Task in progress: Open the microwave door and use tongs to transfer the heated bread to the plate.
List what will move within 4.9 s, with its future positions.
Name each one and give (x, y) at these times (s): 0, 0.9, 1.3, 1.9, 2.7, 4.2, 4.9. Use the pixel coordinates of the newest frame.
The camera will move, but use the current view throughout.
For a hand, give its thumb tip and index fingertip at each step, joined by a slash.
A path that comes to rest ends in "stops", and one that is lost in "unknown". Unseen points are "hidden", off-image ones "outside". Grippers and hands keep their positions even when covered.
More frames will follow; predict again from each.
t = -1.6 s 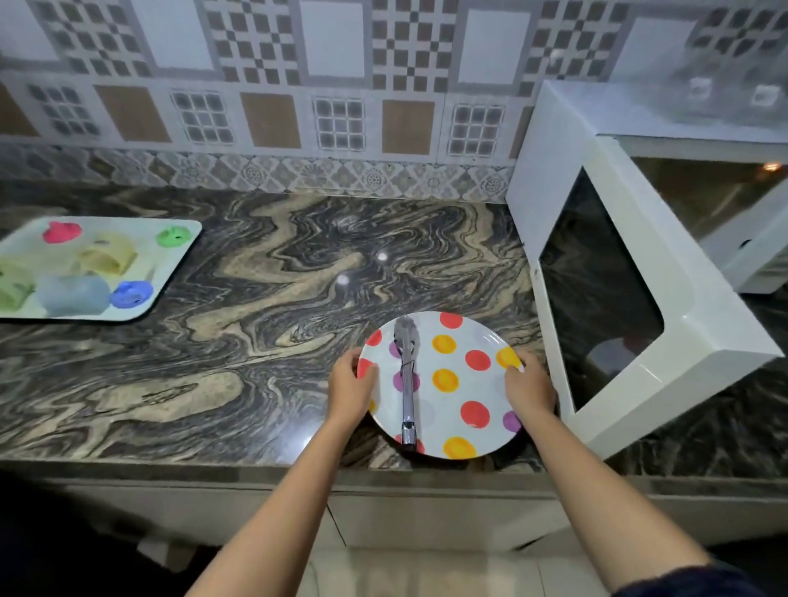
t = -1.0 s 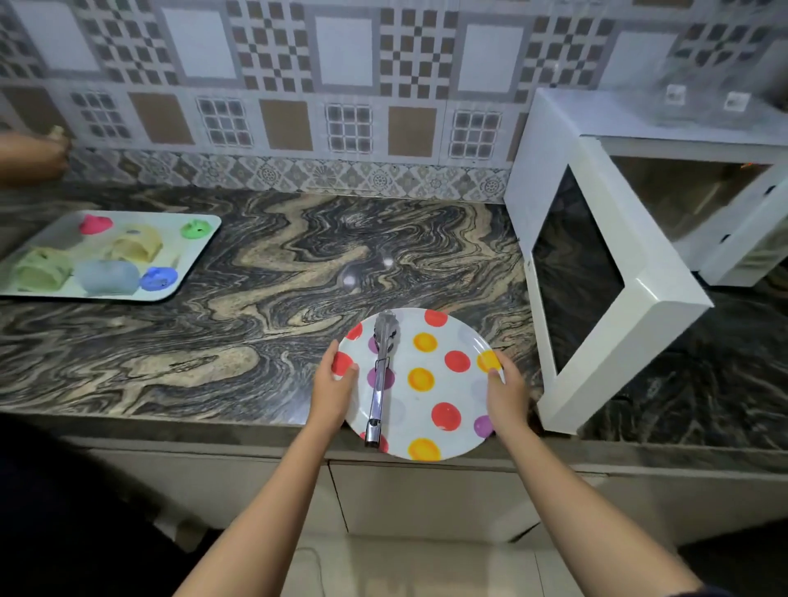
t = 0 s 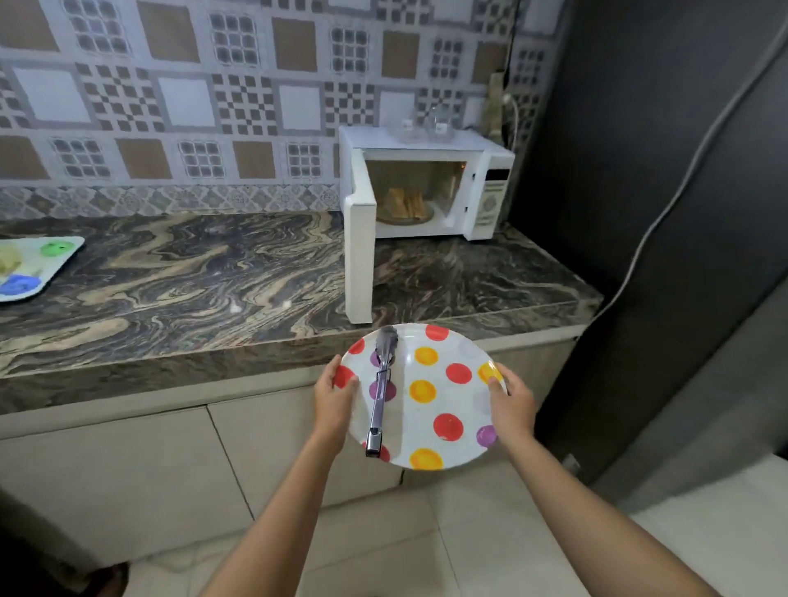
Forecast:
white polka-dot plate: (422, 395) (480, 286) (457, 275) (450, 275) stops
metal tongs: (380, 390) (454, 281) (433, 276) (429, 278) (429, 272) (449, 210) (446, 225)
left hand: (356, 381)/(342, 357) (438, 275)/(432, 264) (419, 271)/(407, 263) (412, 270)/(403, 267) (411, 276)/(407, 277) (440, 194)/(440, 194) (402, 257)/(395, 252)
right hand: (492, 378)/(491, 365) (526, 278)/(524, 282) (490, 262)/(491, 267) (480, 261)/(482, 263) (431, 263)/(432, 267) (465, 217)/(468, 226) (456, 231)/(461, 237)

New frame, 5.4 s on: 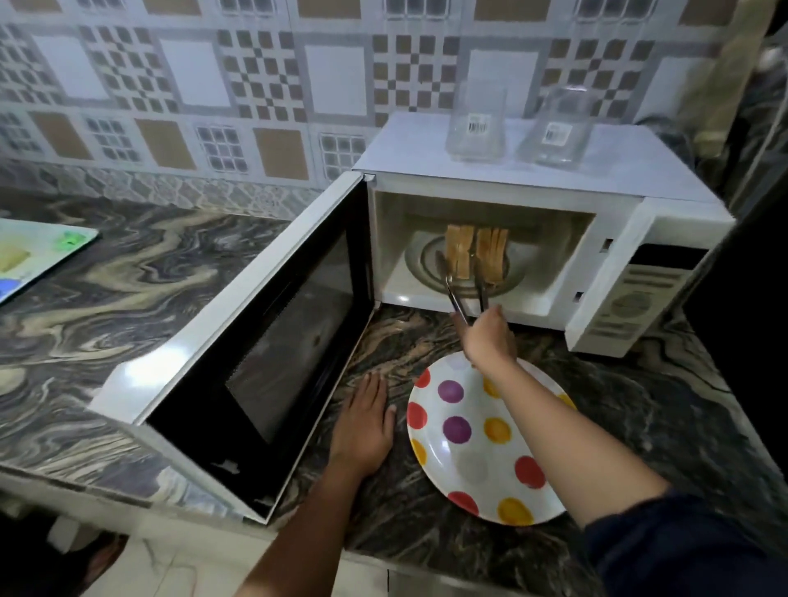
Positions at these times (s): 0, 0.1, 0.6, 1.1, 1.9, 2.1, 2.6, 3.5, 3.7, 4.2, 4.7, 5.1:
metal tongs: (467, 299) (466, 291) (461, 274) (462, 273) (548, 422) (553, 449) (555, 463) (501, 284) (493, 273) (495, 266) (495, 281) (484, 349)
stack of bread slices: (458, 250) (458, 250) (456, 248) (454, 249) (546, 387) (553, 418) (552, 433) (531, 428) stops
stack of bread slices: (491, 254) (491, 254) (491, 254) (491, 254) (491, 254) (491, 254) (491, 254) (491, 254) (490, 253) (497, 251) (494, 264) (483, 317)
left hand: (395, 399)/(382, 368) (394, 394)/(384, 362) (397, 378)/(391, 353) (395, 380)/(389, 352) (398, 392)/(389, 361) (399, 393)/(391, 363) (399, 393)/(391, 364) (399, 388)/(393, 354) (404, 395)/(394, 368) (403, 402)/(395, 376) (399, 395)/(393, 357) (396, 408)/(391, 372)
right hand: (452, 310)/(486, 314) (452, 304)/(481, 308) (448, 278)/(469, 278) (453, 281)/(468, 275) (542, 444)/(580, 446) (548, 478)/(583, 488) (545, 499)/(591, 513) (486, 301)/(519, 298) (483, 290)/(510, 289) (491, 279)/(513, 274) (486, 297)/(512, 296) (477, 368)/(504, 366)

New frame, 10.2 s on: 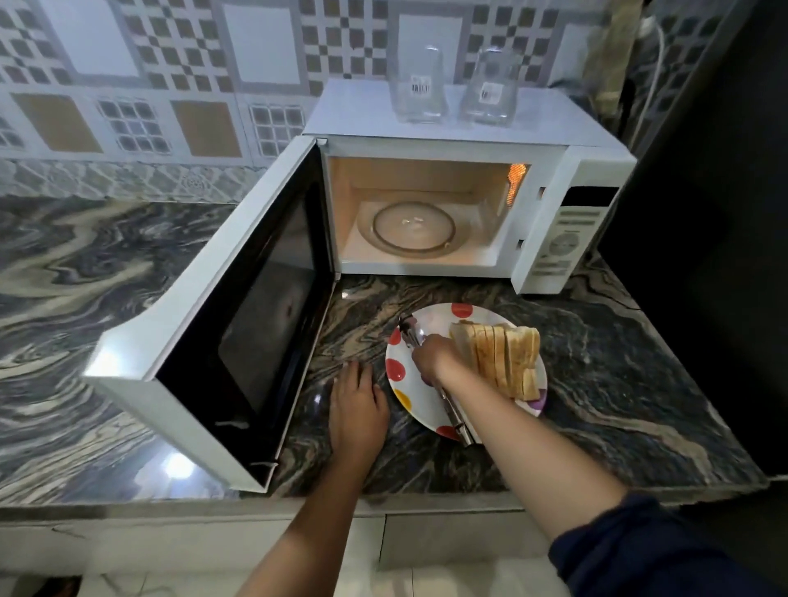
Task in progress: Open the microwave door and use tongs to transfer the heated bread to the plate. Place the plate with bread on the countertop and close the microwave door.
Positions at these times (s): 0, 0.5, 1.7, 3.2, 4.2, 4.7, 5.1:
white polka-dot plate: (465, 370) (465, 370) (461, 377) (436, 490) outside outside (99, 369)
metal tongs: (437, 379) (434, 358) (446, 374) (424, 529) outside outside outside
stack of bread slices: (523, 362) (523, 362) (523, 362) (536, 503) outside outside (79, 348)
stack of bread slices: (485, 354) (485, 354) (485, 354) (477, 499) outside outside (44, 353)
left hand: (373, 385)/(364, 362) (374, 383)/(364, 357) (392, 374)/(386, 362) (335, 532)/(326, 494) unknown
right hand: (424, 351)/(424, 355) (425, 348)/(437, 334) (545, 364)/(536, 360) (557, 469)/(540, 441) outside (8, 434)/(14, 410) (127, 334)/(137, 317)

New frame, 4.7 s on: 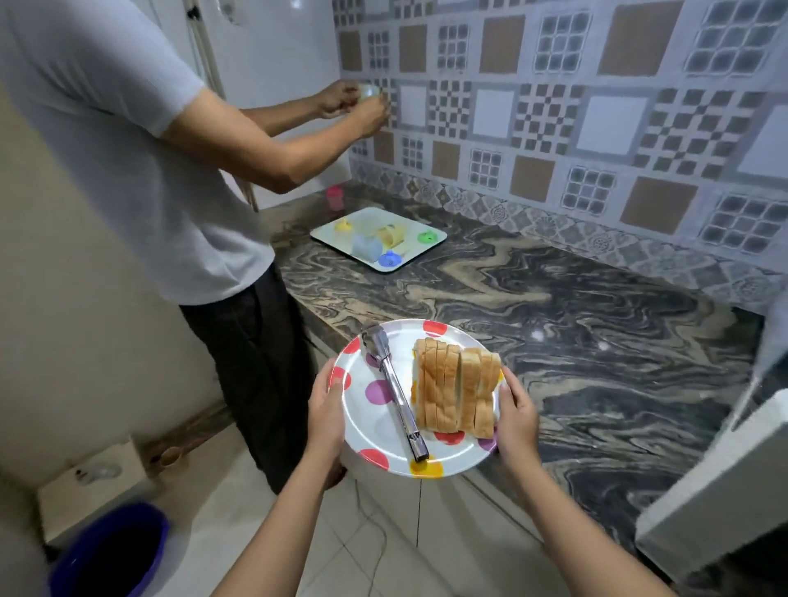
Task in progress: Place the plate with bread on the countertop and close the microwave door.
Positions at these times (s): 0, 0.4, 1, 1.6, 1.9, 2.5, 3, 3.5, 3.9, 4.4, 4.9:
white polka-dot plate: (420, 396) (485, 347) (529, 365) (527, 369) (527, 368) (539, 350) stops
metal tongs: (396, 393) (468, 329) (512, 339) stops
stack of bread slices: (479, 391) (533, 345) (571, 369) stops
stack of bread slices: (437, 385) (501, 333) (542, 350) (549, 343) stops
white microwave door with dark window: (733, 480) (733, 480) (733, 480) (733, 480) (733, 480) (733, 480) outside outside outside outside outside
left hand: (343, 369)/(343, 357) (427, 310)/(429, 305) (478, 318)/(483, 322) (469, 324)/(479, 320) (466, 326)/(476, 316) (535, 337)/(565, 314) outside outside outside outside outside
right hand: (505, 384)/(502, 367) (558, 349)/(562, 339) (599, 376)/(601, 373) (596, 393)/(607, 381) (587, 394)/(605, 384) (619, 407)/(615, 371) outside outside outside outside outside

